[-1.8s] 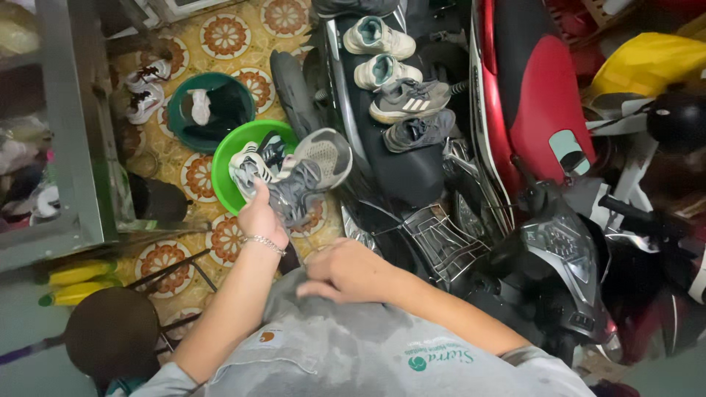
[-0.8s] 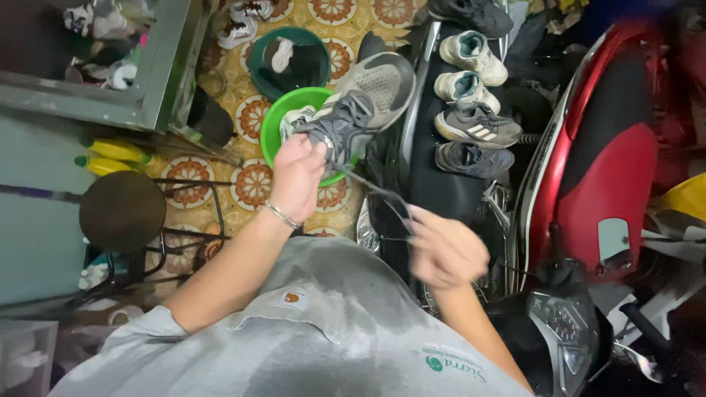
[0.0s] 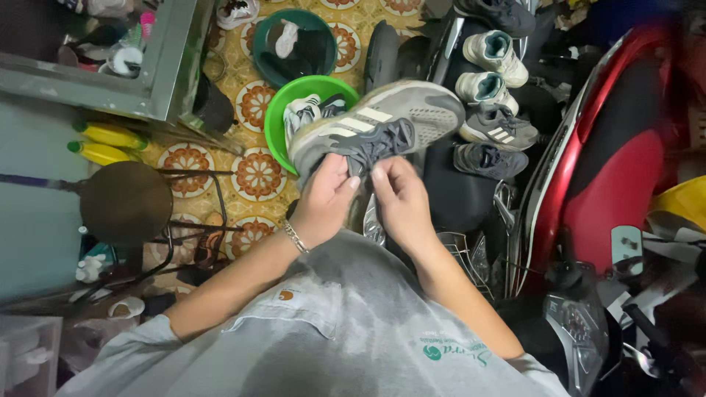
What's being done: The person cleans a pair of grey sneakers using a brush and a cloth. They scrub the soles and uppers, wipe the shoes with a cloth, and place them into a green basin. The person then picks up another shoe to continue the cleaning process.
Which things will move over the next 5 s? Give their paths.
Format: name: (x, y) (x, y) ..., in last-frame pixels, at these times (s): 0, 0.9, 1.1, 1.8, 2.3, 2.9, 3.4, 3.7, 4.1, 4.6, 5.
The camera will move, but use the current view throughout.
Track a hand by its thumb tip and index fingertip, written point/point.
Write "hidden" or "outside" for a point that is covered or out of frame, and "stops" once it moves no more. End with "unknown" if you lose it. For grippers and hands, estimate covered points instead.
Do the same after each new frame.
grey sneaker with white stripes: (375, 130) (321, 89) (319, 85) (306, 80) (308, 124) (315, 140) (364, 167) (365, 198) (374, 161) (405, 120) (379, 173)
left hand: (353, 178)/(355, 143) (298, 139)/(303, 135) (283, 127)/(286, 124) (275, 113)/(275, 113) (285, 148)/(286, 152) (286, 157)/(296, 155) (357, 188)/(350, 176) (339, 187)/(338, 183) (338, 184)/(334, 181) (381, 167)/(382, 141) (364, 180)/(356, 172)
right hand: (377, 169)/(375, 178) (376, 112)/(360, 162) (368, 139)/(382, 178) (346, 180)/(371, 140) (286, 137)/(289, 148) (306, 154)/(300, 170) (373, 213)/(363, 185) (484, 223)/(480, 193) (487, 208)/(482, 196) (394, 153)/(399, 147) (477, 163)/(451, 165)

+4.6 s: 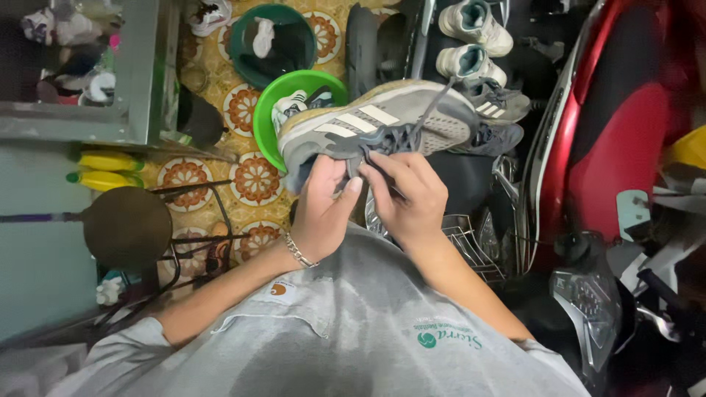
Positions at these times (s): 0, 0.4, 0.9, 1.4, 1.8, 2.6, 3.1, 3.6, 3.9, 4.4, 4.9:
grey sneaker with white stripes: (375, 127) (362, 179) (372, 206) (362, 209) (353, 178) (330, 161) (309, 147) (286, 140) (272, 134) (252, 111) (239, 100)
left hand: (358, 178)/(356, 150) (347, 189)/(338, 181) (341, 218)/(342, 213) (357, 223)/(347, 209) (344, 202)/(335, 204) (328, 179)/(320, 194) (293, 138)/(292, 166) (270, 143)/(271, 169) (236, 110)/(240, 136) (212, 89)/(232, 120) (202, 74)/(225, 96)
right hand: (366, 164)/(370, 157) (453, 166)/(428, 169) (601, 113)/(575, 84) (350, 218)/(351, 211) (378, 192)/(353, 192) (333, 179)/(338, 185) (287, 182)/(297, 183) (252, 171)/(263, 173) (200, 209)/(230, 202) (213, 199)/(216, 202) (179, 223)/(212, 219)

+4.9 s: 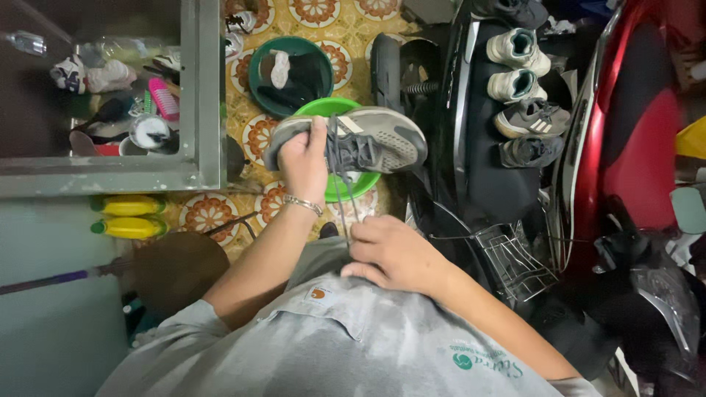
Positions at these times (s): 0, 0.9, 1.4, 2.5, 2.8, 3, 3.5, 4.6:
grey sneaker with white stripes: (347, 141) (377, 124) (389, 120) (405, 121) (411, 127) (410, 139) (432, 127) (462, 166)
left hand: (318, 120)/(329, 138) (351, 107)/(353, 126) (370, 102)/(368, 122) (390, 133)/(385, 119) (400, 136)/(391, 132) (403, 123)/(390, 145) (417, 149)/(407, 143) (448, 192)/(443, 191)
right hand: (343, 270)/(364, 262) (420, 275)/(422, 264) (449, 291)/(461, 279) (490, 260)/(489, 265) (502, 276)/(501, 284) (493, 300)/(504, 299) (535, 267)/(529, 236) (481, 181)/(481, 176)

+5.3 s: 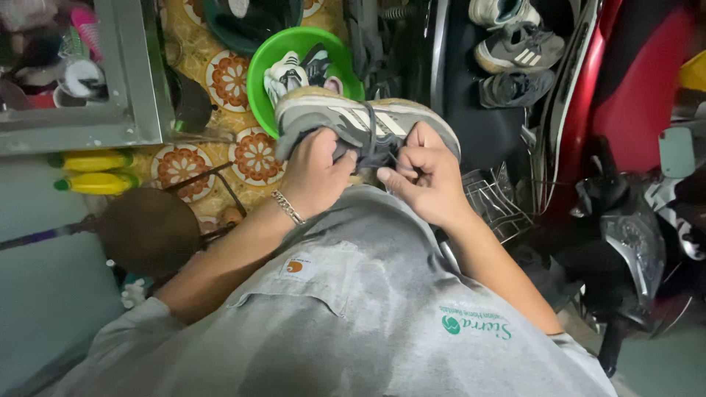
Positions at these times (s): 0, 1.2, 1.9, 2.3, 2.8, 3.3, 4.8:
grey sneaker with white stripes: (367, 130) (344, 143) (337, 173) (342, 173) (364, 188) (400, 186) (470, 228)
left hand: (350, 154)/(342, 153) (319, 175)/(331, 141) (321, 185)/(329, 160) (334, 180)/(334, 161) (345, 176)/(348, 146) (379, 180)/(384, 162) (431, 214)/(440, 202)
right hand: (379, 169)/(414, 184) (340, 169)/(337, 164) (346, 174)/(356, 171) (332, 194)/(371, 192) (386, 142)/(399, 168) (408, 210)/(446, 211) (556, 133)/(567, 127)

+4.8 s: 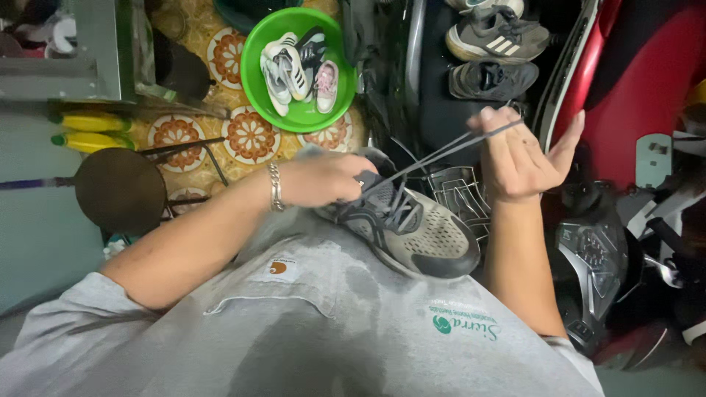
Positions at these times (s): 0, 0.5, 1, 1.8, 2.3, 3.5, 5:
grey sneaker with white stripes: (392, 215) (369, 201) (338, 115) (284, 99) (301, 122) (332, 130) (357, 151)
left hand: (347, 194)/(369, 187) (329, 215)/(353, 175) (344, 147)/(329, 150) (288, 132)/(282, 135) (270, 124)/(274, 109) (318, 141)/(327, 115) (334, 156)/(328, 155)
right hand: (474, 119)/(486, 112) (485, 134)/(494, 134) (364, 133)/(362, 118) (279, 139)/(307, 175) (346, 162)/(287, 140) (341, 161)/(349, 162) (612, 185)/(671, 174)

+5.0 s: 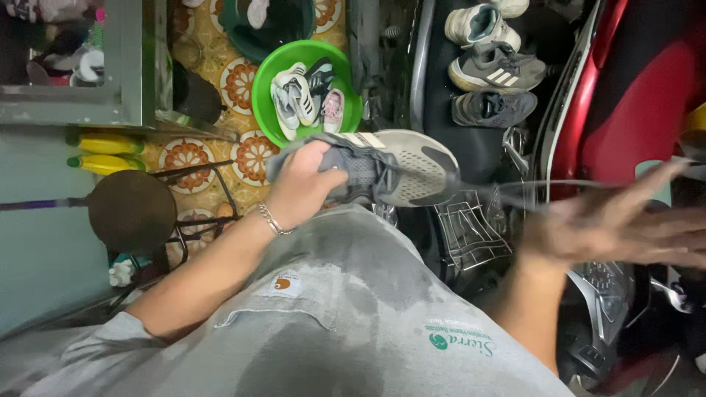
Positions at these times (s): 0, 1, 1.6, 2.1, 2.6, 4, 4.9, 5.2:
grey sneaker with white stripes: (367, 169) (328, 96) (294, 99) (280, 96) (263, 93) (269, 91) (353, 113) (359, 128)
left hand: (345, 173)/(340, 172) (335, 131)/(311, 116) (307, 123)/(286, 117) (285, 116)/(270, 113) (273, 120)/(265, 121) (268, 109)/(243, 92) (371, 142)/(357, 130) (368, 151)/(354, 138)
right hand: (613, 201)/(669, 191) (358, 120)/(359, 112) (329, 121)/(336, 137) (315, 131)/(322, 145) (330, 134)/(323, 141) (399, 137)/(364, 173) (397, 139)/(401, 128) (390, 151)/(395, 158)

